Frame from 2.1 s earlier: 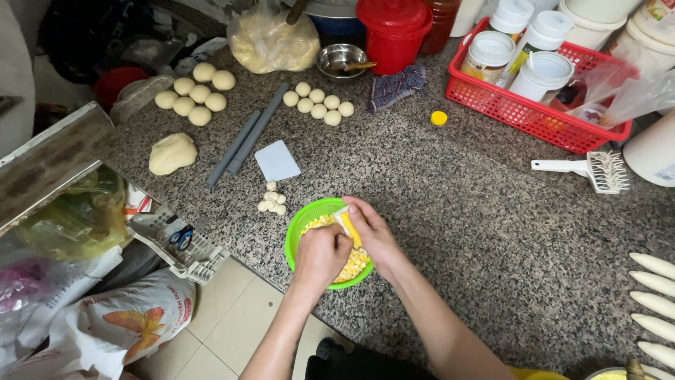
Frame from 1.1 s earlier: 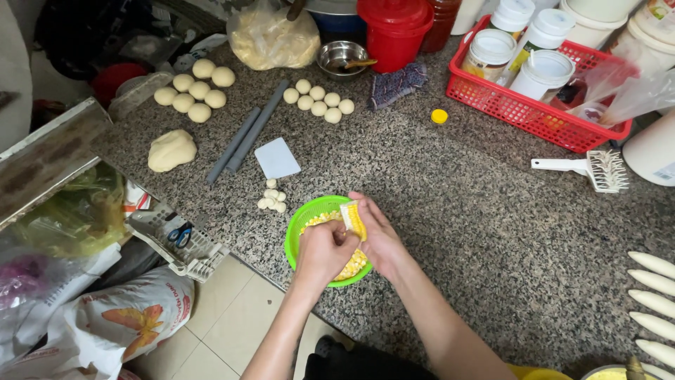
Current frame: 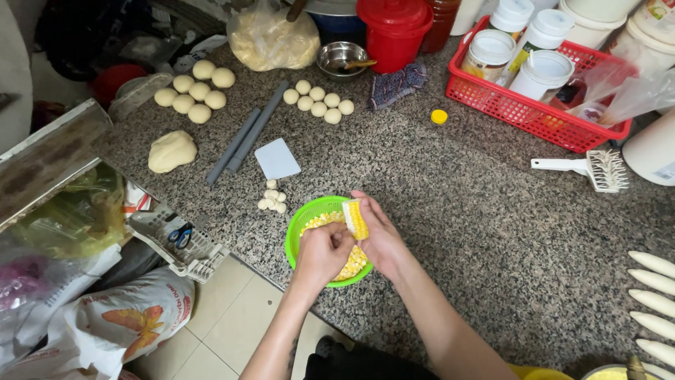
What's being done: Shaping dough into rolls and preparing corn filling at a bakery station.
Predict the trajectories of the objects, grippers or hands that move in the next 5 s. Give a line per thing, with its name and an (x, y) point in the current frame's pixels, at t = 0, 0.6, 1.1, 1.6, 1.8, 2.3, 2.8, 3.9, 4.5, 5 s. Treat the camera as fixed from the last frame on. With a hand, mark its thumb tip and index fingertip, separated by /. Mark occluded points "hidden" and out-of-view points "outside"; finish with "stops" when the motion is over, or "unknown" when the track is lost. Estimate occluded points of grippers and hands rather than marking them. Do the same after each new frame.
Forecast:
piece of corn cob: (355, 220) (358, 217) (352, 220) (359, 215) (357, 216) (365, 210) (359, 207) (352, 227) (355, 233) (354, 227)
left hand: (347, 235)/(349, 230) (344, 236)/(347, 227) (350, 240)/(343, 240) (356, 237)/(348, 233) (352, 240)/(344, 230) (352, 231)/(349, 227) (350, 226)/(349, 219) (336, 225)/(335, 214) (341, 236)/(340, 223) (331, 228)/(330, 220)
right hand: (366, 200)/(350, 193) (371, 201)/(353, 195) (362, 205)/(350, 197) (375, 203)/(350, 207) (370, 203)/(349, 205) (385, 196)/(351, 201) (379, 194)/(360, 183) (360, 207)/(344, 198) (356, 214)/(343, 214) (362, 208)/(348, 209)

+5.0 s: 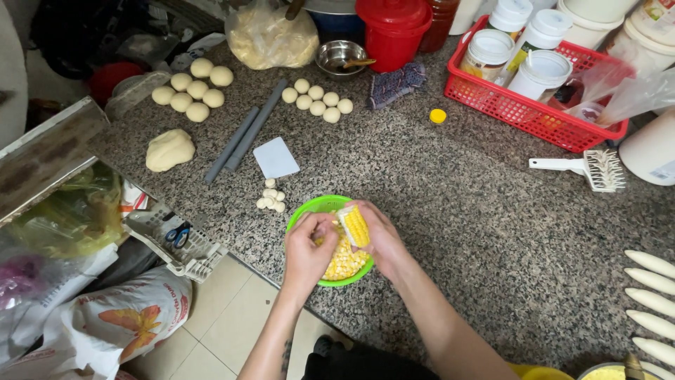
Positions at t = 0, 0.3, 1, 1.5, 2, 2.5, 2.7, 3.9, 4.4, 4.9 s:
left hand: (331, 227)/(331, 219) (343, 230)/(339, 224) (341, 229)/(338, 221) (336, 231)/(336, 228) (345, 233)/(338, 235) (348, 236)/(340, 238) (335, 231)/(333, 233) (341, 235)/(338, 236) (342, 234)/(340, 236) (348, 237)/(339, 241)

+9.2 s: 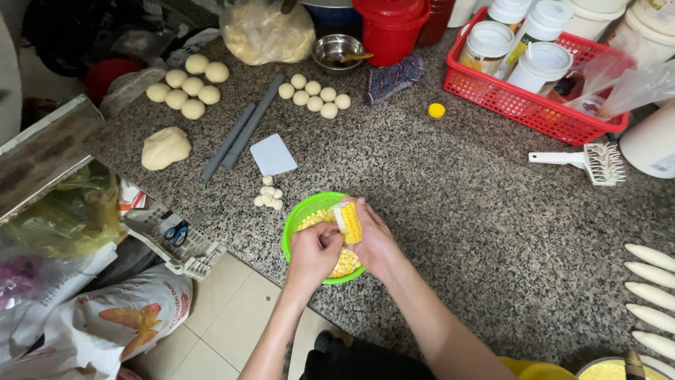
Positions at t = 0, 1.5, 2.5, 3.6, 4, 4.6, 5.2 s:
piece of corn cob: (347, 222) (345, 223) (350, 220) (351, 214) (357, 215) (360, 208) (326, 208)
left hand: (337, 236)/(338, 231) (337, 233)/(335, 234) (346, 238)/(341, 236) (347, 239)/(344, 228) (348, 243)/(346, 234) (351, 240)/(347, 231) (309, 237)/(309, 234)
right hand: (362, 201)/(340, 201) (356, 204)/(338, 202) (361, 203)/(344, 201) (361, 200)/(349, 191) (371, 199)/(354, 192) (379, 197)/(355, 197) (341, 199)/(318, 199)

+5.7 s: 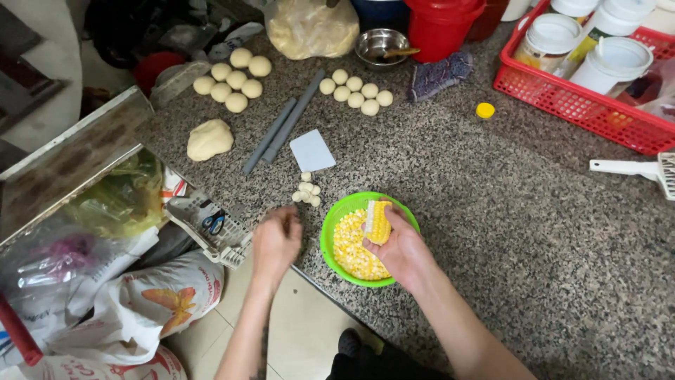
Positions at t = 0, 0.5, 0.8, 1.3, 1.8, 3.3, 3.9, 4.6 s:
piece of corn cob: (378, 222) (384, 225) (389, 225) (394, 224) (396, 220) (391, 237) stops
left hand: (292, 221)/(293, 211) (378, 247)/(373, 248) (375, 242)/(375, 232) (384, 241)/(383, 233) (387, 240)/(384, 239) (377, 238)/(378, 227) stops
right hand: (389, 208)/(382, 206) (394, 211)/(383, 200) (404, 209)/(385, 201) (410, 210)/(384, 204) (414, 209)/(398, 198) (398, 218)/(381, 212) stops

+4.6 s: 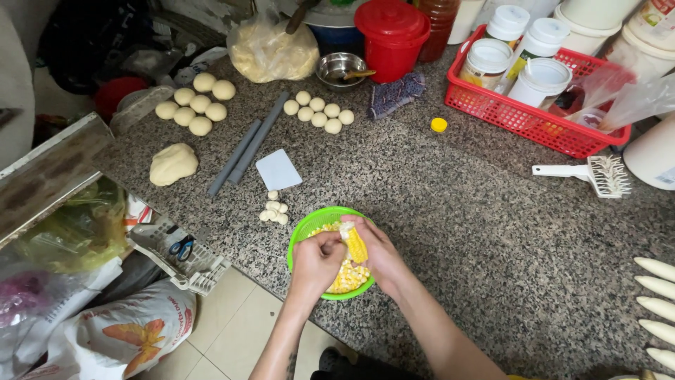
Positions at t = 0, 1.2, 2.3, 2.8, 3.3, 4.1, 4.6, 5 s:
left hand: (337, 244)/(339, 236) (341, 247)/(339, 244) (349, 253)/(337, 256) (351, 250)/(347, 245) (337, 249)/(342, 244) (351, 252)/(339, 257) (340, 248)/(340, 240) (346, 248)/(345, 239)

